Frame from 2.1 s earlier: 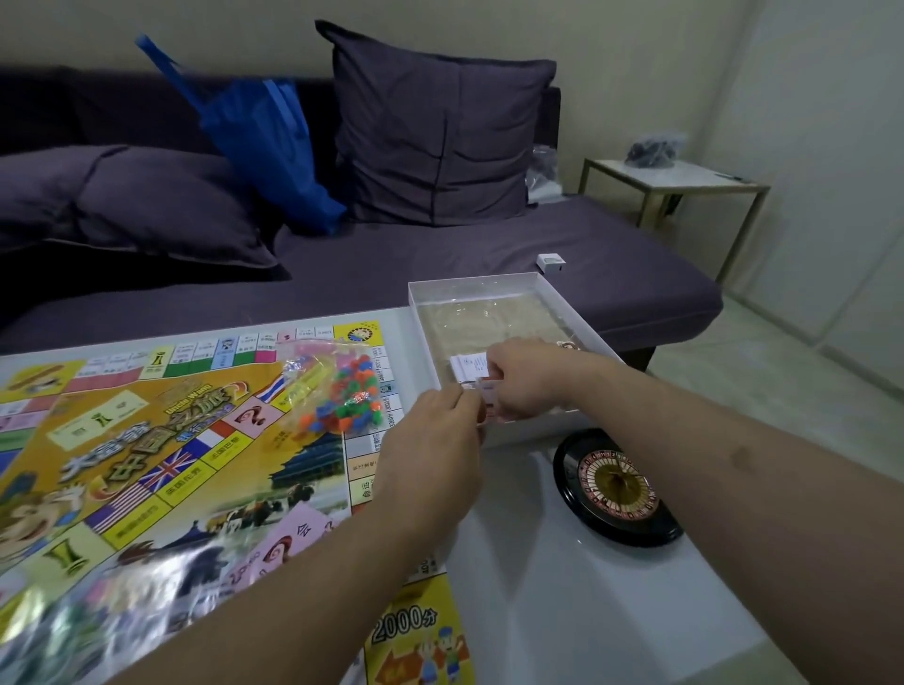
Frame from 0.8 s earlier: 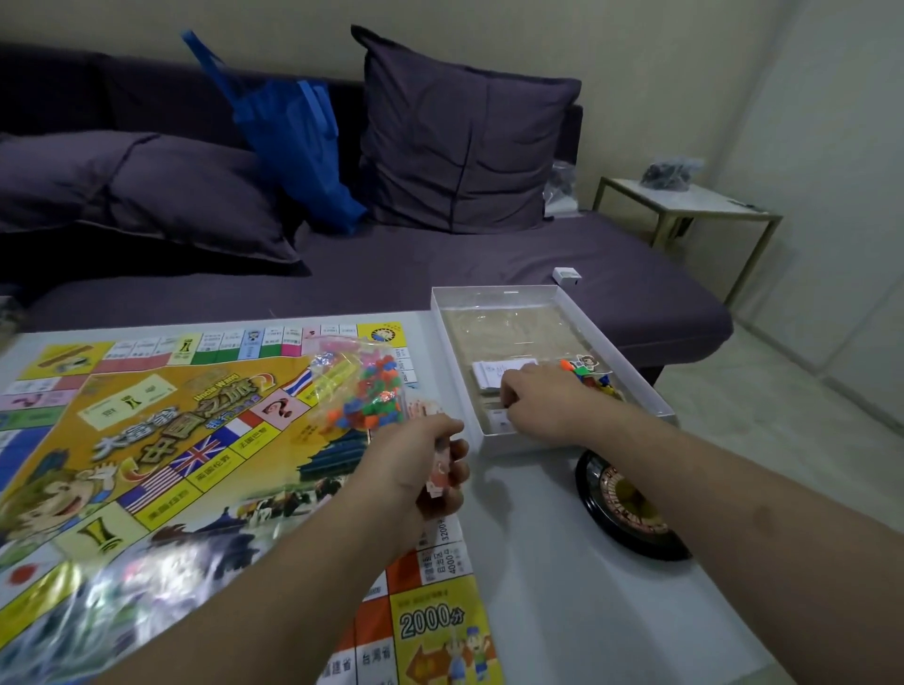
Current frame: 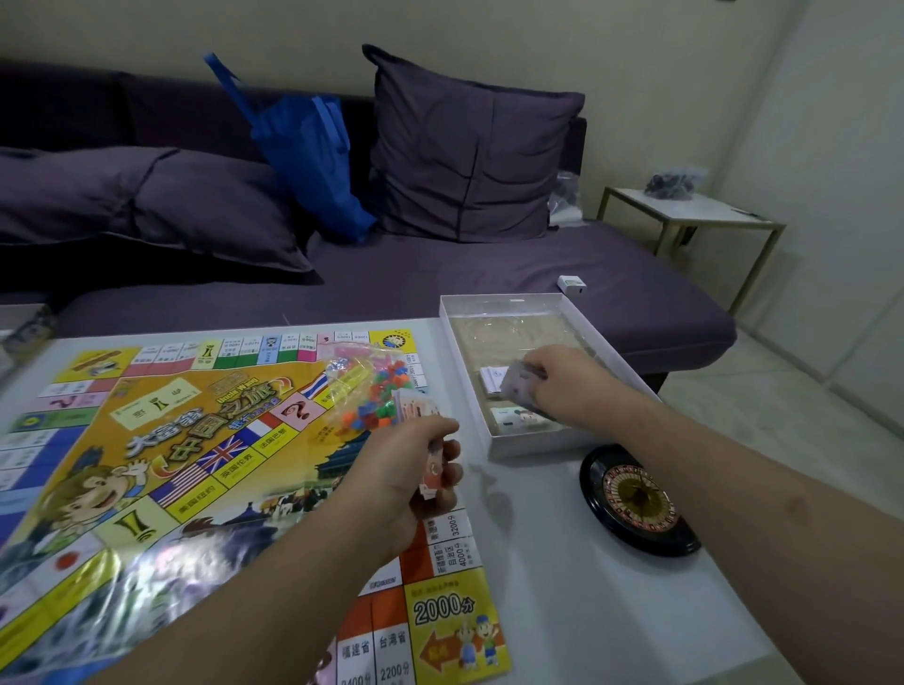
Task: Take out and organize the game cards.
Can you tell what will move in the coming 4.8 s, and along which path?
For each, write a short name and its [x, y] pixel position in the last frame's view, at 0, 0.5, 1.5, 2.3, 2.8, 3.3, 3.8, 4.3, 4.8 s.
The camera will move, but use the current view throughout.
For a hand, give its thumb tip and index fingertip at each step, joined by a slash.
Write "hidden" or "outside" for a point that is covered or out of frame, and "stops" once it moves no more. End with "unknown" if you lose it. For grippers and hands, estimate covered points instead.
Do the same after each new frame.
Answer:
stack of play money: [425, 446] [406, 440] [430, 460] [236, 493] [97, 596] [105, 611] [100, 609] [22, 589] outside
left hand: [463, 423]/[454, 428] [424, 417]/[449, 425] [456, 439]/[455, 434] [229, 475]/[270, 480] [31, 653]/[64, 641] [43, 604]/[69, 605] [41, 607]/[71, 597] outside outside
right hand: [537, 382]/[542, 395] [422, 431]/[398, 416] [526, 413]/[525, 413] [193, 523]/[210, 423] outside outside outside outside outside

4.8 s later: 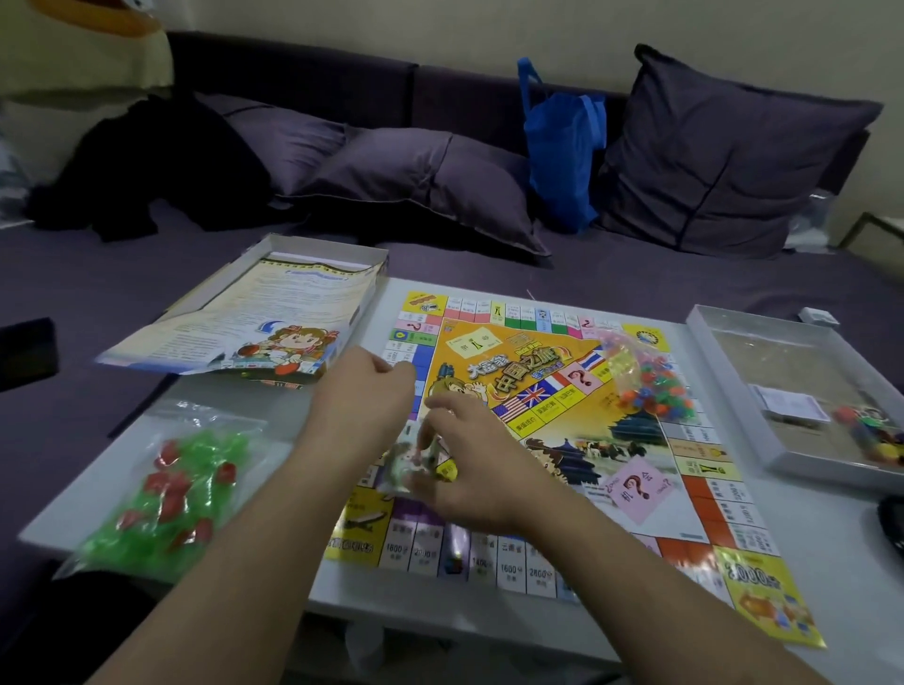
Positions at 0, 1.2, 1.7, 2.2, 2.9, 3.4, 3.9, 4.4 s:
stack of play money: [408, 465] [487, 470] [487, 470] [487, 470] [487, 470] [487, 470] [487, 470] hidden
stack of white, yellow and red game cards: [790, 404] [774, 399] [772, 399] [788, 398] [810, 405] [792, 408] [801, 410] [792, 407]
left hand: [403, 363]/[393, 390] [788, 461]/[804, 434] [793, 466]/[808, 433] [798, 472]/[809, 434] [799, 397]/[802, 410] [782, 401]/[785, 409] [784, 402]/[804, 413] [786, 397]/[788, 406]
right hand: [400, 475]/[424, 450] [796, 408]/[769, 384] [795, 400]/[782, 393] [816, 406]/[798, 393] [845, 390]/[801, 376] [776, 407]/[781, 396] [786, 419]/[789, 375] [818, 397]/[805, 387]

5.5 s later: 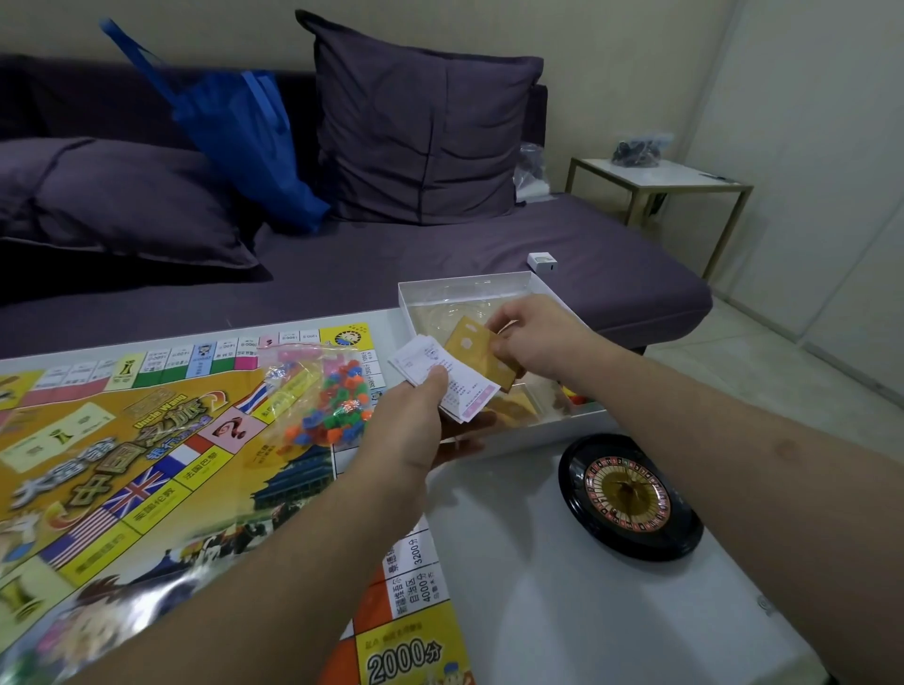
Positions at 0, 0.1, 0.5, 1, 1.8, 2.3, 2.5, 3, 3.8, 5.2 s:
stack of white, yellow and red game cards: [446, 377] [448, 371] [420, 373] [405, 380] [400, 381] [402, 381] [400, 382] [418, 372] [426, 376] [402, 361]
left hand: [437, 372]/[456, 382] [442, 365]/[457, 375] [418, 368]/[431, 370] [405, 375]/[406, 374] [400, 377]/[400, 377] [400, 378]/[403, 377] [400, 377]/[403, 376] [411, 365]/[422, 372] [421, 372]/[427, 371] [398, 360]/[410, 359]
right hand: [504, 349]/[485, 344] [493, 349]/[479, 340] [478, 348]/[462, 349] [471, 378]/[473, 362] [466, 372]/[473, 366] [470, 390]/[471, 357] [496, 355]/[482, 354] [457, 362]/[439, 361] [479, 380]/[474, 363] [453, 363]/[437, 356]

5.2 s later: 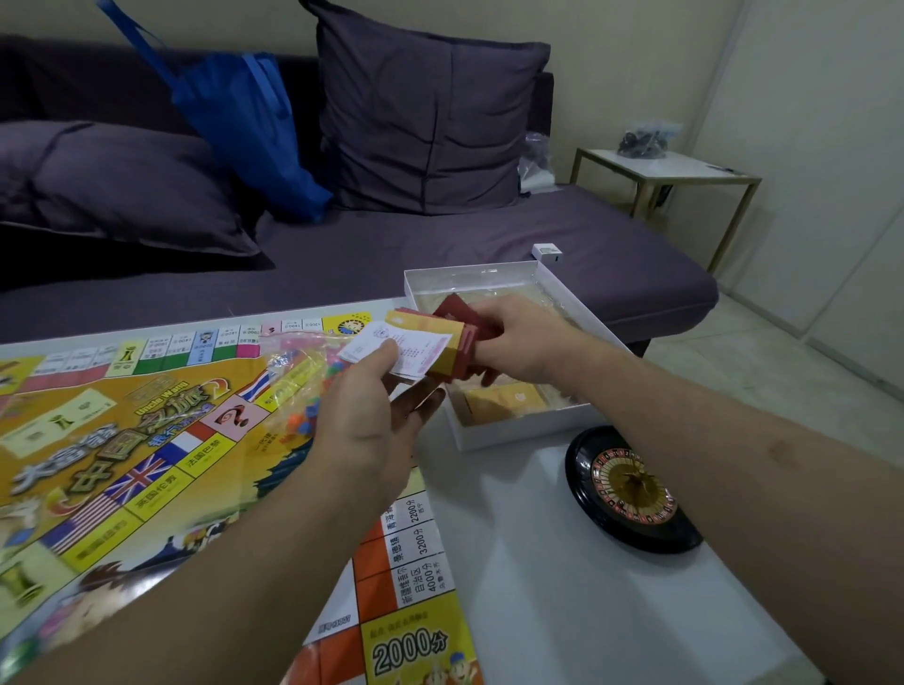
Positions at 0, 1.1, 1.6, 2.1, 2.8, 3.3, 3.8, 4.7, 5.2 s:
stack of white, yellow and red game cards: [407, 349] outside [69, 497] [118, 501] [240, 480] [242, 484] [211, 486] outside [30, 581]
left hand: [403, 348]/[415, 347] outside/[16, 501] [38, 500]/[83, 516] [107, 496]/[154, 497] [232, 476]/[256, 485] [235, 481]/[255, 487] [192, 488]/[233, 491] outside [2, 575]/[69, 591]
right hand: [458, 352]/[442, 344] [180, 435]/[115, 448] [228, 448]/[171, 406] [190, 451]/[169, 442] [522, 392]/[487, 393] [499, 403]/[496, 409] [471, 390]/[479, 388] [86, 551]/[69, 523] [202, 421]/[209, 413]

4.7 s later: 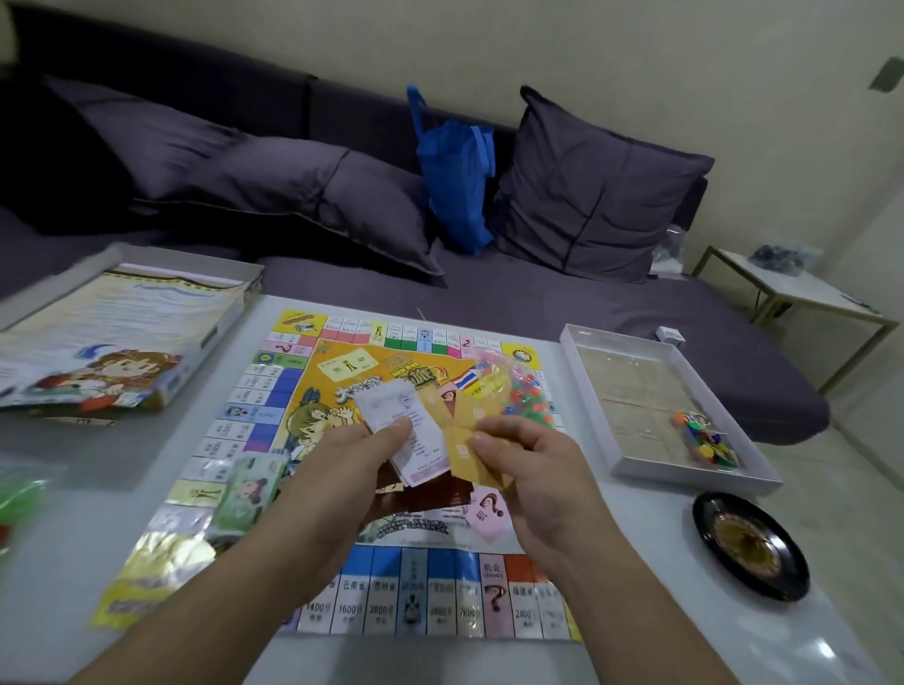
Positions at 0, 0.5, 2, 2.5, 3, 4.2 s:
stack of white, yellow and red game cards: [410, 432] [449, 453] [440, 440] [450, 447] [461, 457] [408, 470]
left hand: [405, 426]/[420, 441] [444, 445]/[460, 465] [433, 434]/[451, 447] [443, 437]/[464, 445] [451, 444]/[479, 460] [436, 470]/[460, 480]
right hand: [470, 448]/[472, 431] [526, 400]/[528, 396] [511, 426]/[520, 416] [533, 418]/[534, 426] [488, 433]/[467, 442] [381, 516]/[423, 406]

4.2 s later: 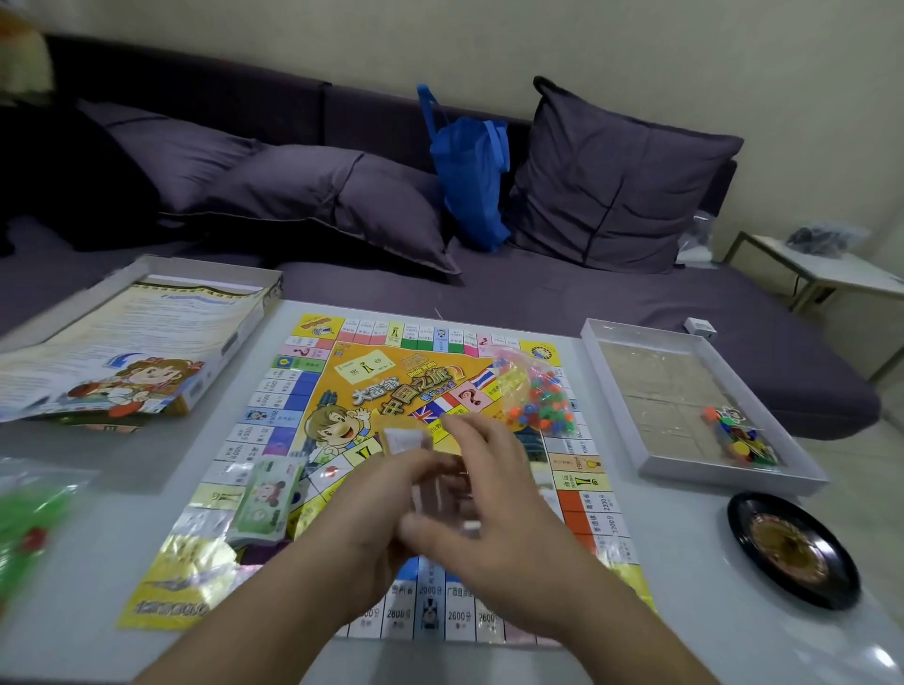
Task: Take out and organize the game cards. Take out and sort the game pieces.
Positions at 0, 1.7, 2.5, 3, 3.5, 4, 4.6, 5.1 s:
stack of white, yellow and red game cards: [421, 473] [422, 487] [398, 541] hidden hidden hidden hidden hidden
bunch of character game pieces with colored bases: [726, 418] [726, 418] [726, 418] [739, 413] [734, 426] [754, 421] [698, 458] [680, 517]
left hand: [450, 472]/[475, 482] [427, 424]/[454, 486] [433, 444]/[446, 443] [730, 449]/[745, 428] [711, 465]/[710, 447] [722, 462]/[713, 449] [651, 379]/[669, 379] [686, 424]/[714, 418]
right hand: [391, 521]/[435, 407] [392, 541]/[428, 450] [497, 467]/[484, 436] [737, 415]/[739, 399] [724, 424]/[729, 438] [731, 415]/[742, 427] [680, 459]/[690, 462] [734, 464]/[723, 458]

